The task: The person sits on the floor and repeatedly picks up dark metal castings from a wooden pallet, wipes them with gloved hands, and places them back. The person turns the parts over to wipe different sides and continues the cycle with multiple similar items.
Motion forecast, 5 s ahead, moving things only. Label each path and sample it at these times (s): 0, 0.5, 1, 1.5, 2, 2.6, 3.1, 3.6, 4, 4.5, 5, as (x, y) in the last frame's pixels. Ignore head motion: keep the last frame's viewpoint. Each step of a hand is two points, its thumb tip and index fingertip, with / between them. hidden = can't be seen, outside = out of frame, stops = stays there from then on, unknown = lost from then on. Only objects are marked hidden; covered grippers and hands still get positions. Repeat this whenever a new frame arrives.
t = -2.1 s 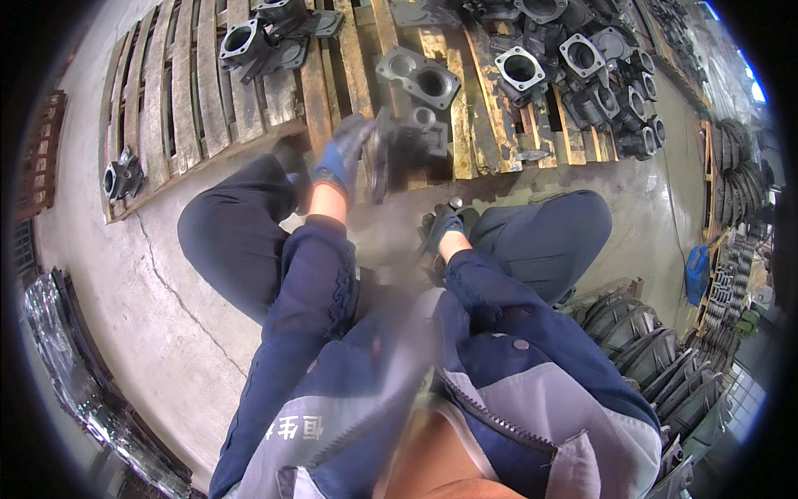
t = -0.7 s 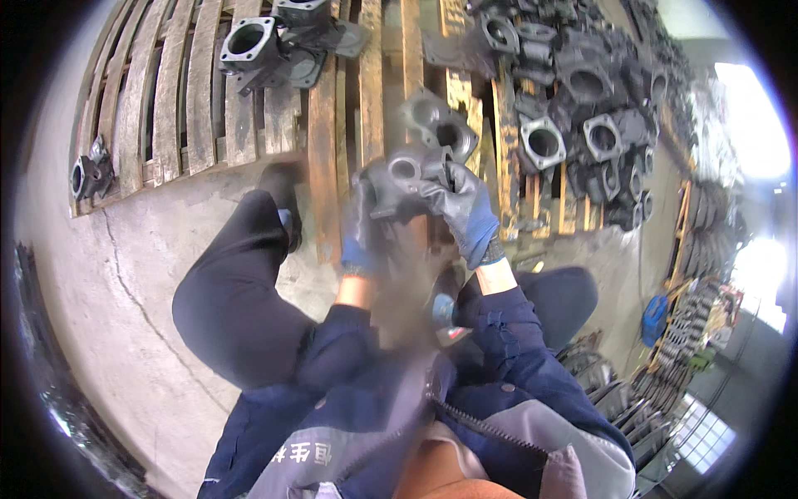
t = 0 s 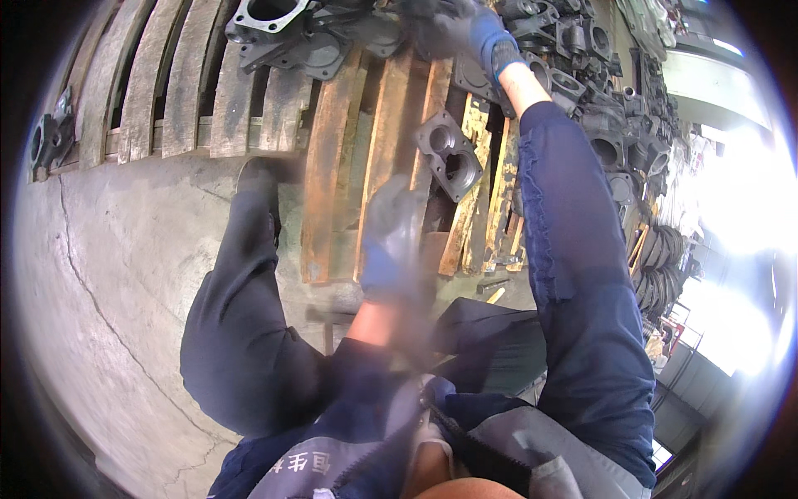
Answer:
dark flanged metal casting: (430, 27) (451, 15) stops
dark flanged metal casting: (449, 156) (449, 156) (428, 146) (447, 172) (444, 216) (420, 215) (413, 214) (411, 215) (548, 191) (532, 177) (558, 166)
left hand: (419, 207)/(406, 182) (427, 221)/(419, 208) (427, 178)/(429, 169) (451, 191)/(440, 170) (459, 217)/(418, 173) (355, 213)/(347, 204) (370, 195)/(355, 200) (382, 204)/(379, 200) (513, 160)/(477, 134) (508, 153)/(467, 126) (547, 118)/(510, 103)
right hand: (473, 8)/(479, 5) (568, 215)/(556, 216) (601, 241)/(592, 235) (589, 233)/(578, 227) (476, 209)/(474, 177) (413, 265)/(386, 254) (458, 227)/(453, 224) (434, 223)/(429, 211) (619, 208)/(583, 192) (613, 189)/(573, 190) (600, 186)/(590, 165)

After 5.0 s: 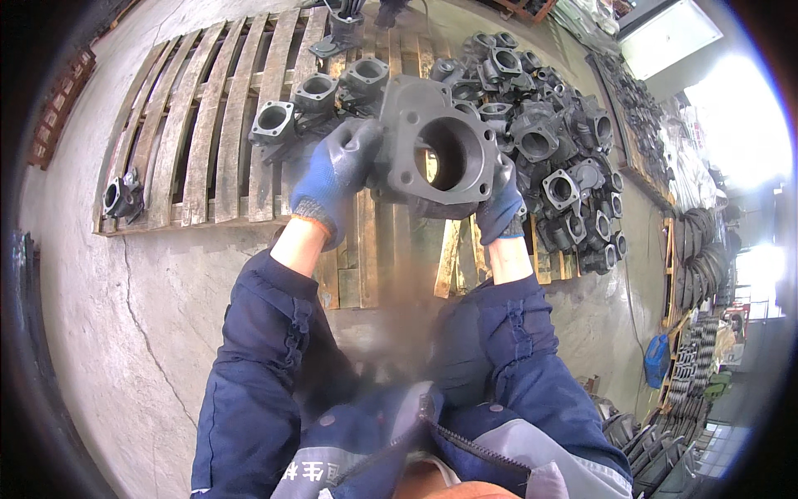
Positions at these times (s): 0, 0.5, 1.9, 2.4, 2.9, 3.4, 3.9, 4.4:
dark flanged metal casting: (434, 150) (438, 154) (476, 150) (454, 162) (485, 149) (438, 135) (385, 158) (416, 152)
left hand: (376, 120)/(380, 127) (388, 139)/(400, 146) (422, 141)/(431, 141) (398, 156)/(410, 141) (399, 131)/(415, 130) (374, 149)/(378, 128) (379, 185)/(369, 150) (398, 180)/(381, 130)
right hand: (487, 152)/(474, 142) (517, 132)/(496, 136) (537, 141)/(518, 147) (541, 161)/(523, 151) (556, 159)/(552, 141) (490, 177)/(518, 149) (419, 232)/(467, 156) (459, 197)/(479, 157)

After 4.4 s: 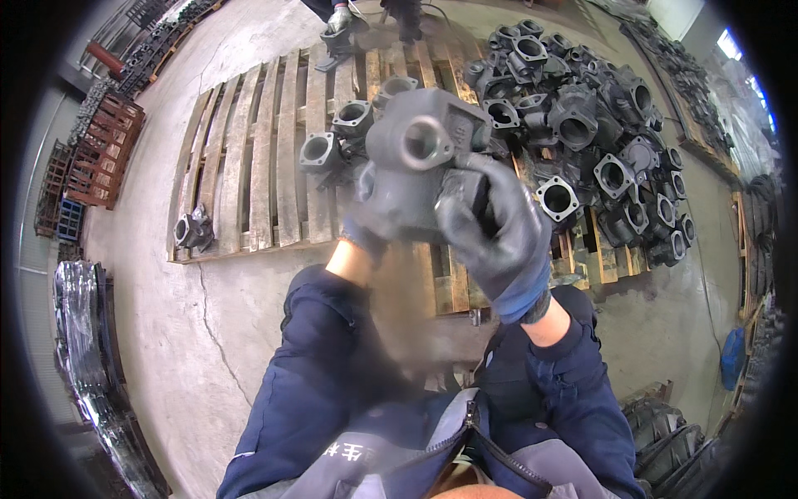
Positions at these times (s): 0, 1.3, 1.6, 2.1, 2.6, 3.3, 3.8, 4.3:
dark flanged metal casting: (421, 165) (456, 264) (433, 251) (421, 244) (360, 133) (346, 89) (340, 85) (340, 85)
left hand: (423, 193)/(402, 147) (457, 269)/(439, 248) (451, 276)/(438, 262) (437, 265)/(425, 258) (374, 179)/(367, 172) (389, 189)/(379, 185) (376, 194)/(373, 196) (388, 206)/(383, 203)
right hand: (447, 203)/(467, 159) (495, 257)/(483, 262) (483, 250)/(473, 254) (470, 234)/(452, 234) (374, 100)/(363, 87) (344, 100)/(349, 87) (350, 93)/(351, 99) (497, 147)/(508, 138)

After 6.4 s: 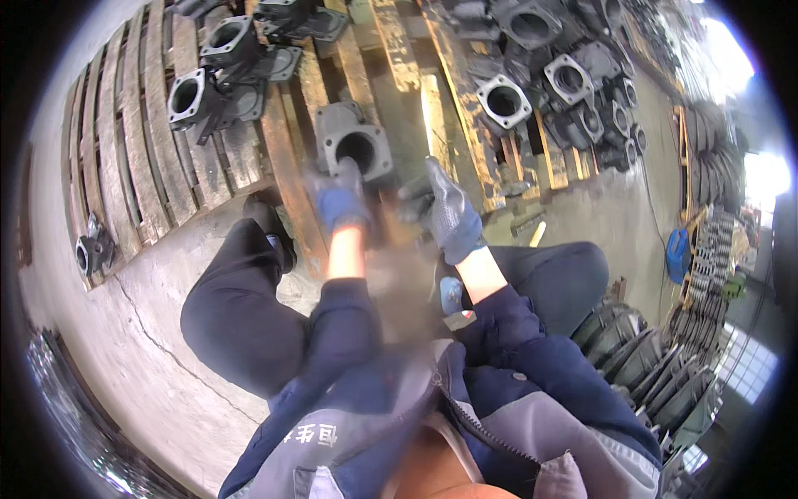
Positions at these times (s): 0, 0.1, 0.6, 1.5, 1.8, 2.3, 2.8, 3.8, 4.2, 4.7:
dark flanged metal casting: (352, 143) (352, 143) (368, 165) (362, 161) (365, 162) (356, 167) stops
small silver metal gauge: (517, 188) (517, 188) (517, 188) (517, 188) (509, 188) (485, 156) (414, 164) hidden hidden hidden
left hand: (344, 159)/(313, 160) (340, 163)/(318, 150) (343, 165)/(330, 144) (344, 169)/(334, 160) (344, 178)/(333, 163) (322, 174)/(321, 176) (325, 174)/(314, 165) stops
right hand: (432, 163)/(407, 186) (442, 175)/(416, 206) (413, 233)/(416, 239) (518, 202)/(522, 198) (511, 172)/(518, 161) (491, 159)/(484, 155) (412, 169)/(415, 161) (415, 172)/(413, 171) (403, 181)/(402, 178) (408, 173)/(409, 171)

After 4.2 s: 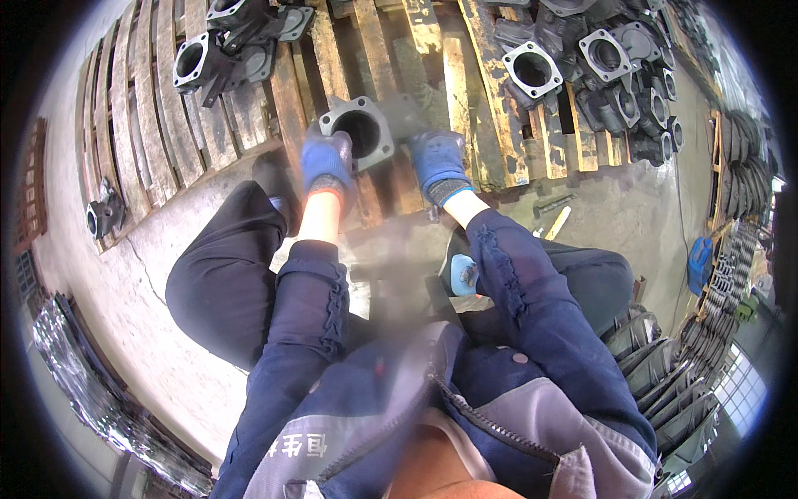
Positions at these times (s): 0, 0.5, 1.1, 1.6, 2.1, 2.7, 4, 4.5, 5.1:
dark flanged metal casting: (368, 128) (368, 129) (366, 130) (361, 126) (362, 131) (362, 136) (436, 37) (409, 30) (397, 34)
small silver metal gauge: hidden hidden hidden (545, 133) (538, 167) (538, 167) hidden hidden hidden
left hand: (338, 136)/(326, 123) (337, 137)/(322, 121) (336, 134)/(329, 121) (331, 125)/(315, 119) (340, 116)/(327, 101) (340, 140)/(322, 141) (342, 21)/(359, 58) (306, 25)/(335, 34) (296, 22)/(343, 47)
right hand: (421, 148)/(420, 144) (425, 139)/(428, 138) (409, 147)/(418, 149) (540, 146)/(544, 140) (548, 156)/(549, 154) (565, 132)/(570, 131) (516, 19)/(505, 36) (478, 13)/(473, 29) outside/(488, 14)

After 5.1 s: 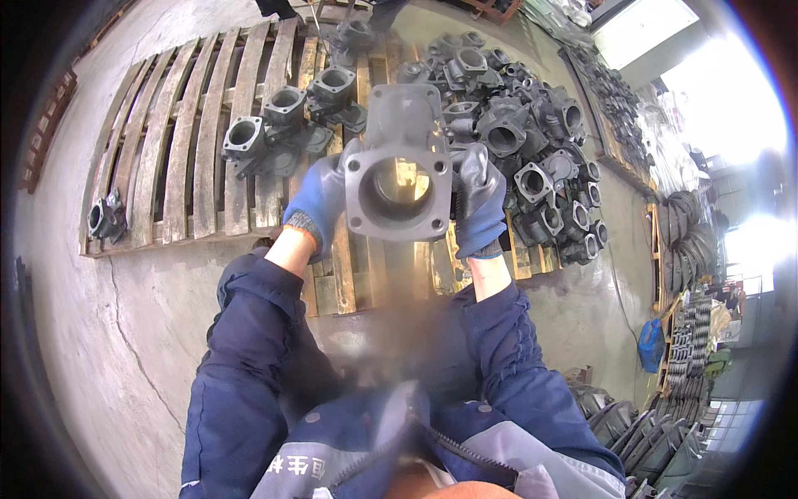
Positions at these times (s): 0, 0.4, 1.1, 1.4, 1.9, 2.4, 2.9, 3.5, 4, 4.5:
dark flanged metal casting: (400, 168) (421, 171) (430, 171) (446, 169) (447, 167) (424, 172) (431, 164) (434, 153) (411, 144) (420, 143)
left hand: (353, 147)/(366, 169) (370, 174)/(368, 181) (381, 210)/(384, 203) (389, 177)/(385, 201) (393, 154)/(388, 163) (384, 175)/(382, 174) (396, 167)/(395, 183) (376, 151)/(355, 162) (337, 135)/(341, 128) (302, 136)/(331, 131)
right hand: (472, 152)/(449, 161) (463, 167)/(462, 155) (496, 165)/(495, 146) (478, 183)/(494, 150) (476, 155)/(493, 156) (521, 152)/(489, 146) (505, 140)/(485, 141) (463, 161)/(482, 143) (444, 171)/(458, 147) (465, 167)/(478, 147)

